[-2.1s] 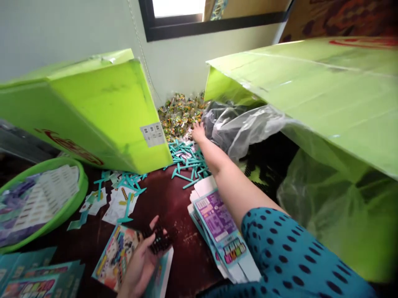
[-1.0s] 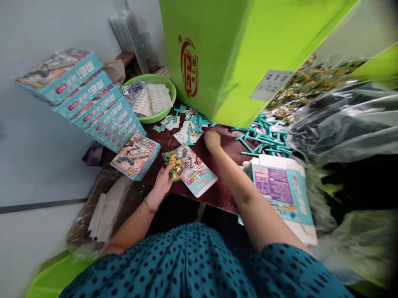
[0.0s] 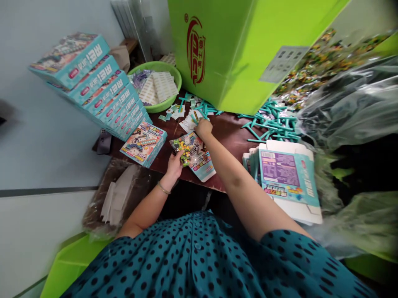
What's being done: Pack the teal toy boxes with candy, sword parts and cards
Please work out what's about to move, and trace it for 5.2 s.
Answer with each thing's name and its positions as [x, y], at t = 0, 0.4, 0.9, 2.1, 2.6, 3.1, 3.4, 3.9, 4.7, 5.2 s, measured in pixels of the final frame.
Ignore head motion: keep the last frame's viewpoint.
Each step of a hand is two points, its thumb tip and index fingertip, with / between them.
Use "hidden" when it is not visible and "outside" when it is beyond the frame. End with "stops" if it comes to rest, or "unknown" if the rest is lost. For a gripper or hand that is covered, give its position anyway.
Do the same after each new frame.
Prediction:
teal toy box: [199, 161] [199, 161] [199, 161] [202, 154] [203, 157] [203, 151] [200, 149] [198, 157] [195, 150] [144, 144]
clear bag of colorful candy: [183, 150] [192, 147] [225, 155] [210, 161] [207, 160] hidden hidden hidden hidden hidden
black plastic sword part: hidden [181, 150] [213, 158] hidden hidden hidden hidden hidden hidden hidden
teal T-shaped sword part: [197, 118] [189, 151] [221, 154] hidden hidden hidden hidden hidden hidden hidden
left hand: [184, 150]/[182, 148] [193, 145]/[191, 144] [223, 165]/[218, 154] [207, 163]/[206, 153] [193, 147]/[195, 148] [204, 151]/[195, 134] [189, 145]/[185, 135] [189, 146]/[195, 140] [193, 154]/[191, 142] [154, 151]/[147, 135]
right hand: [199, 126]/[201, 122] [191, 153]/[194, 145] [227, 165]/[241, 149] [215, 152]/[227, 139] [214, 146]/[242, 118] unknown

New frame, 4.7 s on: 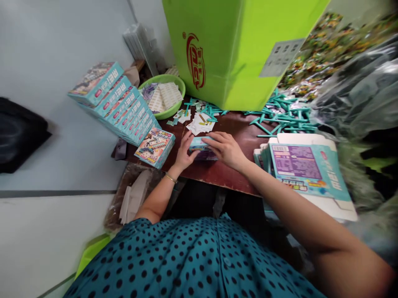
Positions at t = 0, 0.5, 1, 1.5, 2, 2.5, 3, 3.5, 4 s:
teal toy box: [203, 148] [155, 146] [153, 141] stops
teal toy box: [308, 170] [307, 169] [247, 171] [223, 179] [211, 193] [210, 199] [208, 188] [207, 175] [197, 173]
small green packet: hidden hidden hidden hidden hidden hidden hidden [195, 132] [195, 146]
left hand: [201, 153]/[198, 142] [164, 152]/[158, 138] unknown
right hand: [210, 148]/[202, 141] [269, 176]/[295, 168] [236, 188]/[238, 176] [242, 175]/[239, 163] [218, 169]/[215, 163] [217, 182]/[209, 179] [220, 181]/[224, 162] [193, 135]/[192, 135] [199, 153]/[193, 148]

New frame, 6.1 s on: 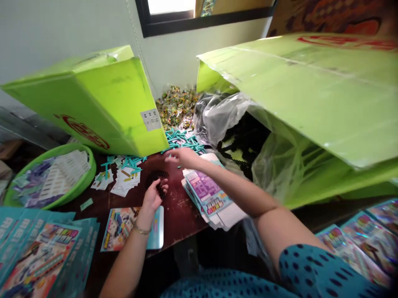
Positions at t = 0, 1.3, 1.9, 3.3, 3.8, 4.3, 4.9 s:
teal toy box: [132, 228] [132, 228] [132, 228] [134, 220] [136, 220] [139, 221] [140, 224]
clear bag of colorful candy: hidden [158, 186] [134, 201] [158, 214] [155, 223] [192, 217] [164, 210]
black plastic sword part: [160, 187] [162, 201] hidden [170, 230] [168, 243] [176, 236] [161, 230]
teal T-shaped sword part: hidden hidden [130, 195] [154, 219] [144, 228] [181, 212] [162, 213]
left hand: [161, 176]/[161, 177] [155, 183]/[159, 183] [134, 192]/[139, 194] [143, 239]/[143, 218] unknown
right hand: [167, 151]/[167, 146] [158, 185]/[161, 176] [141, 202]/[138, 195] [158, 224]/[166, 222] [158, 235]/[152, 209] [194, 221]/[185, 202] [166, 221]/[166, 213]

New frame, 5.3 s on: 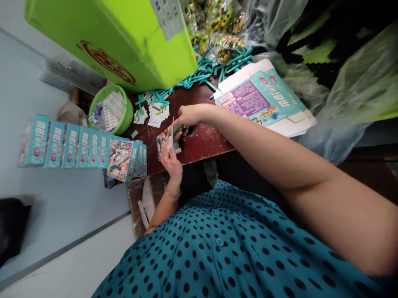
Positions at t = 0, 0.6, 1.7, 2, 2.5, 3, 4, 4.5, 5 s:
teal toy box: [168, 142] [151, 144] [149, 165] [145, 174] [158, 158] [162, 156] [162, 158] [160, 159] [158, 160]
clear bag of colorful candy: [180, 132] [159, 143] [148, 166] [144, 177] [158, 163] [160, 159] [161, 161] hidden hidden
white sword picture card: hidden hidden [158, 138] [187, 149] [192, 128] [188, 103] hidden hidden hidden
white sword picture card: hidden hidden [167, 133] [198, 142] [201, 123] [195, 113] stops
left hand: [170, 146]/[171, 137] [138, 144]/[146, 144] [125, 170]/[137, 168] [118, 181]/[126, 179] [132, 165]/[142, 163] [135, 155]/[145, 156] [145, 160]/[145, 153] [151, 153]/[151, 145] [157, 166]/[155, 159]
right hand: [169, 121]/[173, 113] [155, 147]/[155, 143] [161, 148]/[159, 141] [193, 163]/[188, 154] [196, 123]/[198, 124] [193, 88]/[194, 91] [165, 137]/[160, 133] [157, 152]/[151, 149] [170, 156]/[160, 153]

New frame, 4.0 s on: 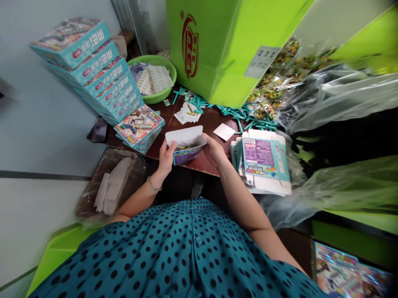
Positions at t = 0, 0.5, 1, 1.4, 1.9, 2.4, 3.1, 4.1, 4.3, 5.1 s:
teal toy box: [186, 146] [187, 146] [184, 145] [185, 145] [149, 102] [137, 113] stops
teal toy box: [265, 160] [265, 160] [265, 160] [265, 160] [265, 160] [263, 155] [246, 152] [186, 180] [189, 177] [189, 181]
left hand: [175, 137]/[173, 132] [183, 135]/[184, 129] [178, 150]/[181, 143] [181, 150]/[177, 139] [153, 133]/[152, 113] [195, 154]/[194, 145] [244, 158]/[241, 156] [179, 159]/[179, 150] [184, 161]/[188, 153] [182, 162]/[185, 157]
right hand: [204, 132]/[196, 126] [192, 138]/[186, 132] [194, 149]/[188, 141] [194, 145]/[188, 139] [231, 159]/[236, 149] [242, 172]/[247, 161] [260, 168]/[289, 157] [202, 166]/[195, 168] [197, 157]/[194, 157] [195, 165]/[189, 162]

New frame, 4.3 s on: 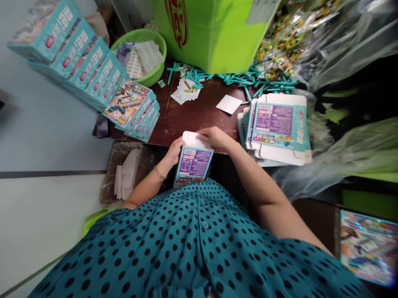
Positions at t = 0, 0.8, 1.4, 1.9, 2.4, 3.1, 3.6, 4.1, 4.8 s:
teal toy box: [193, 162] [194, 163] [189, 163] [189, 152] [188, 119] [190, 120] [188, 127] [189, 119] [192, 107]
white sword picture card: [229, 104] [229, 104] [229, 104] [229, 104] [230, 100] [223, 130] hidden hidden hidden
left hand: [185, 146]/[189, 138] [182, 146]/[185, 142] [180, 151]/[176, 147] [173, 140]/[170, 137] [203, 148]/[200, 129] [180, 116]/[182, 119] [170, 133]/[177, 133] [175, 125]/[177, 126] [174, 108]/[179, 109]
right hand: [198, 140]/[195, 141] [196, 148]/[190, 147] [202, 153]/[199, 147] [198, 151]/[197, 138] [210, 115]/[215, 104] [239, 123]/[234, 122] [216, 116]/[206, 116] [250, 91]/[252, 91] [227, 87]/[218, 83]

